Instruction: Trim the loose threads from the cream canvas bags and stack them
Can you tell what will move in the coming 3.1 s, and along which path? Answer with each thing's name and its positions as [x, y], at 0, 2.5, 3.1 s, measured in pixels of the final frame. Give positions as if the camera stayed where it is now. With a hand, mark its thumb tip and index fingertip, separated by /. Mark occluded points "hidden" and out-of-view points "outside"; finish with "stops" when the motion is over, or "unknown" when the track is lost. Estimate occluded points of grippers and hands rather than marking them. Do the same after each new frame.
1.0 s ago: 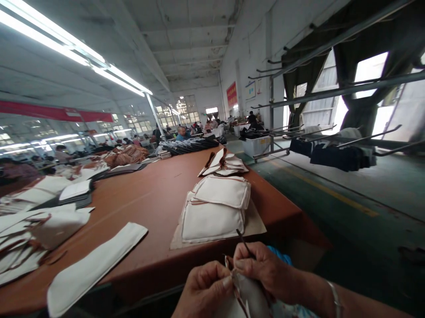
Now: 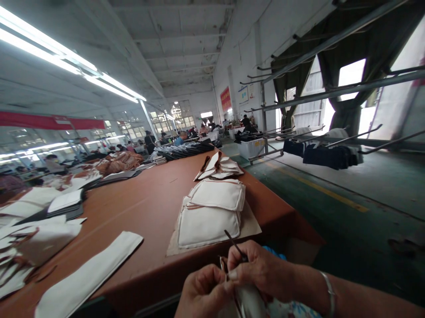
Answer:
cream canvas bag with brown trim: [244, 303] [233, 298] [232, 296]
dark thread snips: [236, 246] [248, 250] hidden
left hand: [231, 281]/[222, 294] [222, 270]/[220, 273] [228, 260]/[225, 268]
right hand: [232, 280]/[233, 276] [234, 281]/[248, 274] outside

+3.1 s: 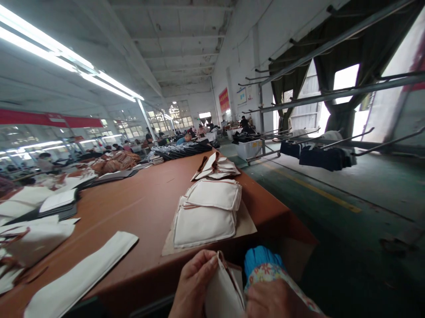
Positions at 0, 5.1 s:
right hand: outside [225, 271]/[219, 264]

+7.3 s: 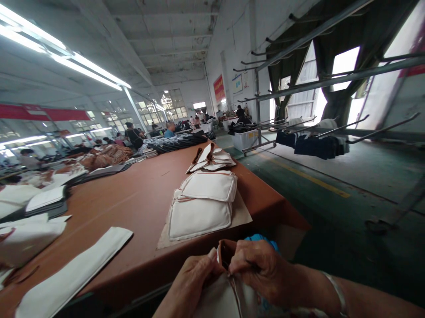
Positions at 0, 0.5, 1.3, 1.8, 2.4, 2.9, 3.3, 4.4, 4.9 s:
cream canvas bag with brown trim: [227, 296] [239, 297] [244, 297] [247, 298] [255, 303] [248, 307] [247, 303] [184, 222] [198, 156]
dark thread snips: [245, 240] [251, 239] [251, 240] [250, 243] [247, 250] [249, 250] [246, 256] hidden hidden
left hand: [224, 254]/[220, 283] [237, 275]/[225, 298] [224, 280]/[216, 272] [220, 278]/[227, 277] [223, 278]/[229, 293] [219, 276]/[225, 276] [241, 277]/[227, 296] unknown
right hand: [237, 275]/[238, 284] [240, 251]/[241, 270] [241, 276]/[236, 283] [238, 279]/[234, 289] [238, 286]/[244, 297] [247, 288]/[242, 293] [248, 289]/[250, 290] [188, 188]/[190, 189] [223, 177]/[225, 175]

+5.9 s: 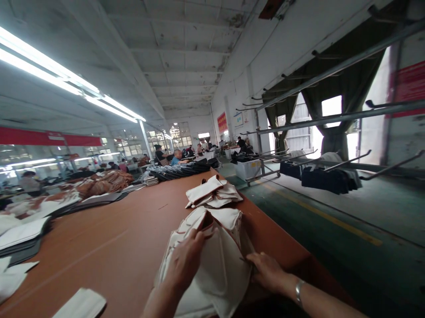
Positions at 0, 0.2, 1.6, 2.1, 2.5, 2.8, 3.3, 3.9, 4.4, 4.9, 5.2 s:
cream canvas bag with brown trim: [219, 263] [198, 266] hidden hidden outside outside hidden hidden outside outside hidden
cream canvas bag with brown trim: [203, 281] [203, 281] [197, 290] [202, 262] [212, 256] stops
left hand: [201, 242]/[206, 242] [147, 230]/[148, 229] unknown
right hand: [253, 277]/[245, 260] [257, 270]/[248, 265] [213, 283]/[207, 260] [191, 233]/[194, 225] outside outside outside outside outside outside outside

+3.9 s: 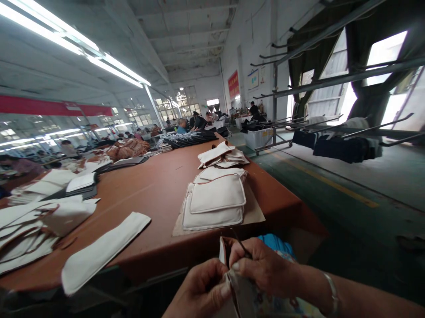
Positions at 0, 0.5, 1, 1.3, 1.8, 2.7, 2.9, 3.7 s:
cream canvas bag with brown trim: [236, 296] [240, 291] [247, 296] [244, 300] [253, 305] [244, 303] [244, 303] [262, 311]
dark thread snips: [242, 246] [245, 242] [249, 245] [258, 259] [258, 256] [262, 262] [260, 262] [255, 261]
left hand: [233, 284]/[228, 290] [236, 272]/[232, 286] [235, 275]/[234, 288] [237, 274]/[233, 290] [251, 277]/[244, 290] [237, 263]/[237, 288] [242, 268]/[242, 295] [252, 288]/[236, 309]
right hand: [236, 270]/[237, 277] [239, 264]/[240, 271] [244, 276]/[243, 275] [249, 279]/[250, 285] [253, 279]/[253, 281] [253, 282]/[255, 291] [260, 292]/[255, 297] [252, 290]/[261, 296]

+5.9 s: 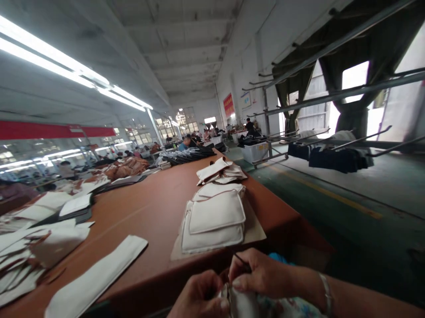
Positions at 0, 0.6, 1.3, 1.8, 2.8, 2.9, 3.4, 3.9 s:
cream canvas bag with brown trim: [242, 305] [246, 311] [254, 316] outside outside outside outside outside
dark thread snips: [242, 262] [247, 271] [252, 262] [251, 263] hidden hidden [264, 273] [260, 267]
left hand: [232, 310]/[224, 308] [238, 289]/[233, 301] [240, 291]/[239, 305] [243, 296]/[240, 306] [252, 299]/[245, 317] [254, 303]/[245, 317] [253, 302]/outside [256, 312]/[244, 310]
right hand: [239, 293]/[236, 286] [244, 287]/[245, 291] [242, 284]/[248, 287] [254, 293]/[252, 296] outside/[256, 317] outside [262, 303]/[271, 310] [261, 306]/[260, 311]

